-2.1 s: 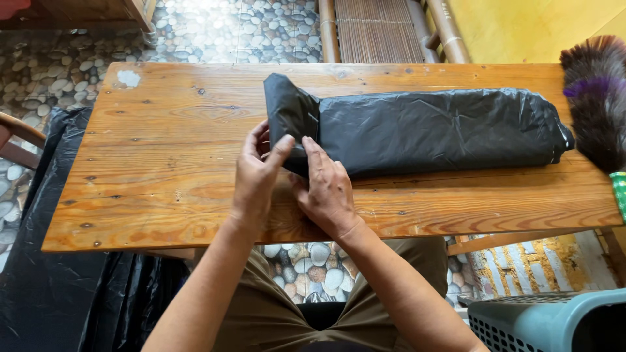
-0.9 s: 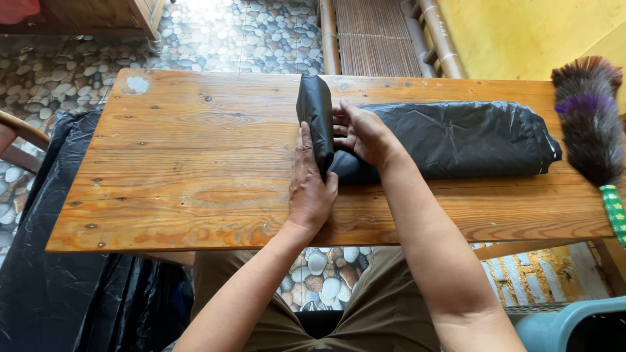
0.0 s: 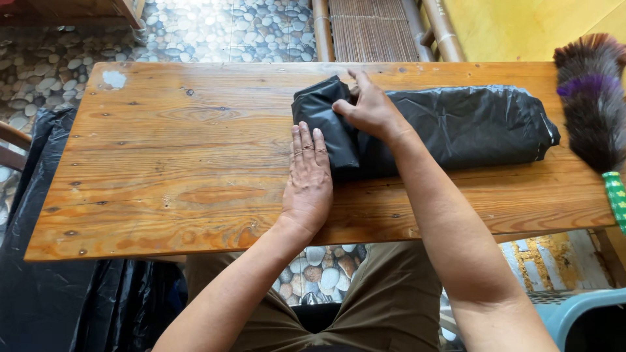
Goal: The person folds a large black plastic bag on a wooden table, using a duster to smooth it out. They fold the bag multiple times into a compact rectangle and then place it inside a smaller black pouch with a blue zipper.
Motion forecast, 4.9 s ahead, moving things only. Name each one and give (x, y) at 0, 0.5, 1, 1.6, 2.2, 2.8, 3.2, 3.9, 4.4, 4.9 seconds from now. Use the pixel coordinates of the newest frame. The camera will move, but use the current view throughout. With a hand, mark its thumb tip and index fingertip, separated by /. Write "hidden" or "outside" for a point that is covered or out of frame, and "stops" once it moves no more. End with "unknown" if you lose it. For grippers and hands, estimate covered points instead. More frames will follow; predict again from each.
black plastic bag: (424, 128) (425, 131) (397, 133) (394, 133) (396, 137) (386, 140) (383, 142) (392, 133) stops
left hand: (317, 174)/(316, 133) (324, 170)/(337, 136) (296, 165)/(308, 130) (315, 136)/(313, 116) (323, 129)/(312, 103) (323, 130)/(312, 102) (324, 134)/(338, 109) (348, 136)/(337, 111) (340, 118)/(334, 101) (333, 112)/(331, 95)
right hand: (334, 105)/(346, 71) (339, 115)/(336, 93) (309, 121)/(306, 101) (318, 173)/(319, 138) (316, 175)/(319, 141) (368, 127)/(379, 98) (378, 135)/(390, 113) (334, 173)/(336, 155) (323, 176)/(329, 155) (327, 179)/(326, 159)

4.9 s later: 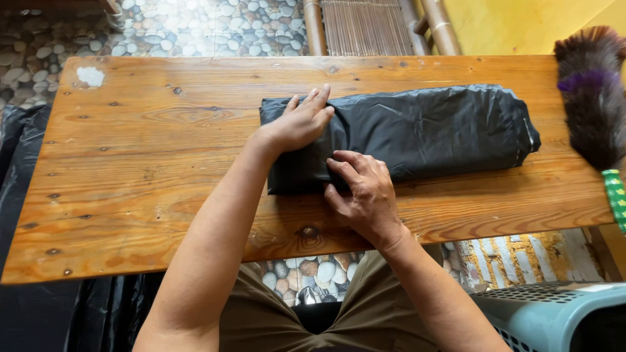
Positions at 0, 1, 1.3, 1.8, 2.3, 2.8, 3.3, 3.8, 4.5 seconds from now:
black plastic bag: (394, 135) (399, 136) (393, 138) (387, 140) (391, 136) (390, 132) (386, 130) (393, 129) (383, 129)
left hand: (332, 111)/(329, 92) (329, 131)/(329, 94) (330, 132)/(326, 108) (354, 135)/(352, 113) (367, 155)/(360, 119) (370, 153)/(360, 117) unknown
right hand: (328, 185)/(327, 164) (275, 215)/(280, 179) (370, 145)/(369, 124) (406, 132)/(420, 109) (463, 118)/(461, 105) (499, 153)/(490, 156) (467, 127)/(474, 132) (480, 121)/(487, 125) (478, 124)/(490, 120)

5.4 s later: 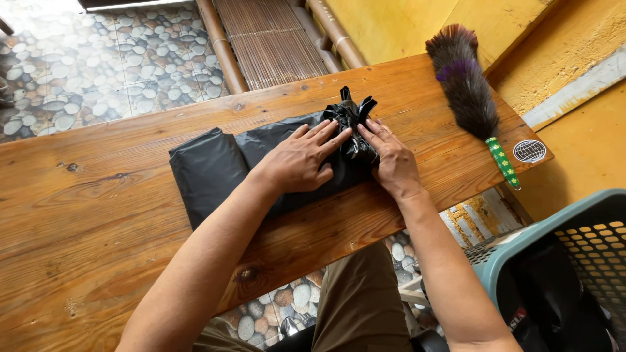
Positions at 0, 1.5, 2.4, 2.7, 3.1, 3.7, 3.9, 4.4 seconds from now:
black plastic bag: (276, 163) (273, 164) (279, 163) (281, 163) (278, 165) (268, 166) (269, 167) (258, 166)
left hand: (328, 169)/(350, 128) (329, 175)/(347, 150) (331, 174)/(348, 151) (329, 174)/(346, 151) (330, 173)/(342, 150) (314, 119)/(312, 130) (310, 116)/(307, 130) (275, 107)/(259, 95)
right hand: (373, 155)/(357, 126) (339, 130)/(342, 103) (363, 138)/(378, 139) (360, 135)/(381, 129) (344, 143)/(371, 114) (319, 151)/(342, 119) (319, 155)/(347, 118) (302, 171)/(303, 145)

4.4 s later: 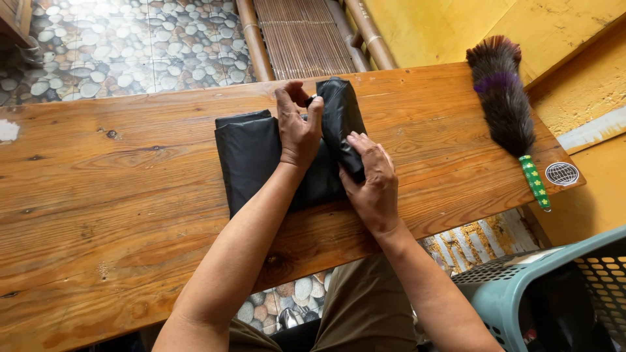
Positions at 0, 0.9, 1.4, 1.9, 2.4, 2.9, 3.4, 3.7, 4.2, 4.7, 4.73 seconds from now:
left hand: (317, 97)/(303, 84) (283, 83)/(290, 87) (297, 140)/(299, 120) (297, 122)/(275, 131) (295, 116)/(280, 132) (294, 90)/(270, 117) (303, 115)/(287, 123) (292, 111)/(277, 114) (294, 113)/(292, 111) (315, 125)/(294, 119) (314, 126)/(294, 118)
right hand: (337, 165)/(344, 139) (281, 200)/(297, 155) (279, 198)/(293, 155) (279, 198)/(308, 157) (281, 199)/(297, 166) (281, 200)/(302, 160) (283, 200)/(303, 159) (280, 201)/(292, 168) (277, 207)/(286, 168) (309, 158)/(318, 128) (308, 159)/(317, 129)

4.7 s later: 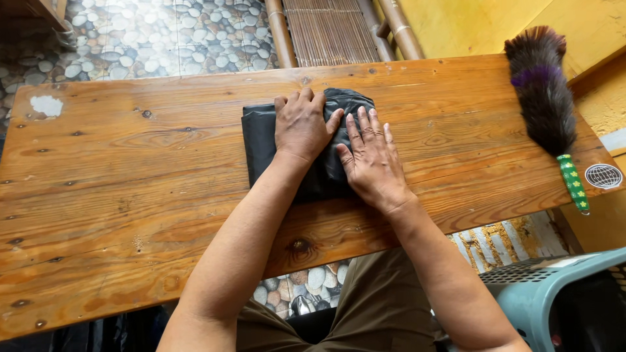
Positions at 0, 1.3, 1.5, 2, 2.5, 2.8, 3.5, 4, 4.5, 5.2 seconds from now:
black plastic bag: (315, 147) (320, 140) (313, 134) (289, 133) (275, 147) (275, 147) (311, 103) (317, 121) (312, 128) (310, 131)
left hand: (344, 114)/(323, 106) (325, 98)/(314, 98) (300, 88)/(297, 90) (259, 70)/(268, 78) (256, 112)/(231, 125) (259, 108)/(249, 115) (279, 86)/(285, 100) (308, 126)/(280, 111) (311, 136)/(281, 113) (316, 135)/(286, 107)
right hand: (337, 148)/(348, 117) (355, 151)/(381, 135) (336, 154)/(370, 127) (292, 185)/(284, 143) (301, 196)/(264, 163) (307, 200)/(265, 172) (303, 153)/(330, 123) (328, 142)/(390, 73) (318, 143)/(324, 113) (324, 145)/(332, 136)

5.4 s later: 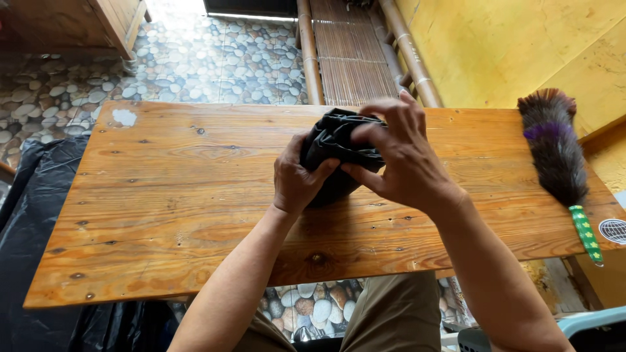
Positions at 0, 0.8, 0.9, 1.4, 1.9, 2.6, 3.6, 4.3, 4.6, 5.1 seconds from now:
black plastic bag: (339, 156) (341, 167) (341, 165) (347, 152) (347, 151) (356, 144) (349, 150) (342, 156) (349, 157) (350, 154)
left hand: (342, 160)/(317, 137) (343, 165)/(326, 139) (344, 161)/(323, 125) (301, 130)/(296, 122) (283, 133)/(293, 120) (319, 141)/(315, 153) (311, 139)/(304, 148) (312, 140)/(292, 138) (316, 140)/(299, 140) (311, 131)/(311, 135)
right hand: (342, 168)/(356, 140) (347, 165)/(352, 130) (350, 158)/(359, 136) (384, 129)/(381, 144) (384, 134)/(381, 144) (398, 134)/(390, 142) (391, 139)/(383, 147) (384, 140)/(374, 147) (391, 144)/(371, 145) (377, 146)/(385, 153)

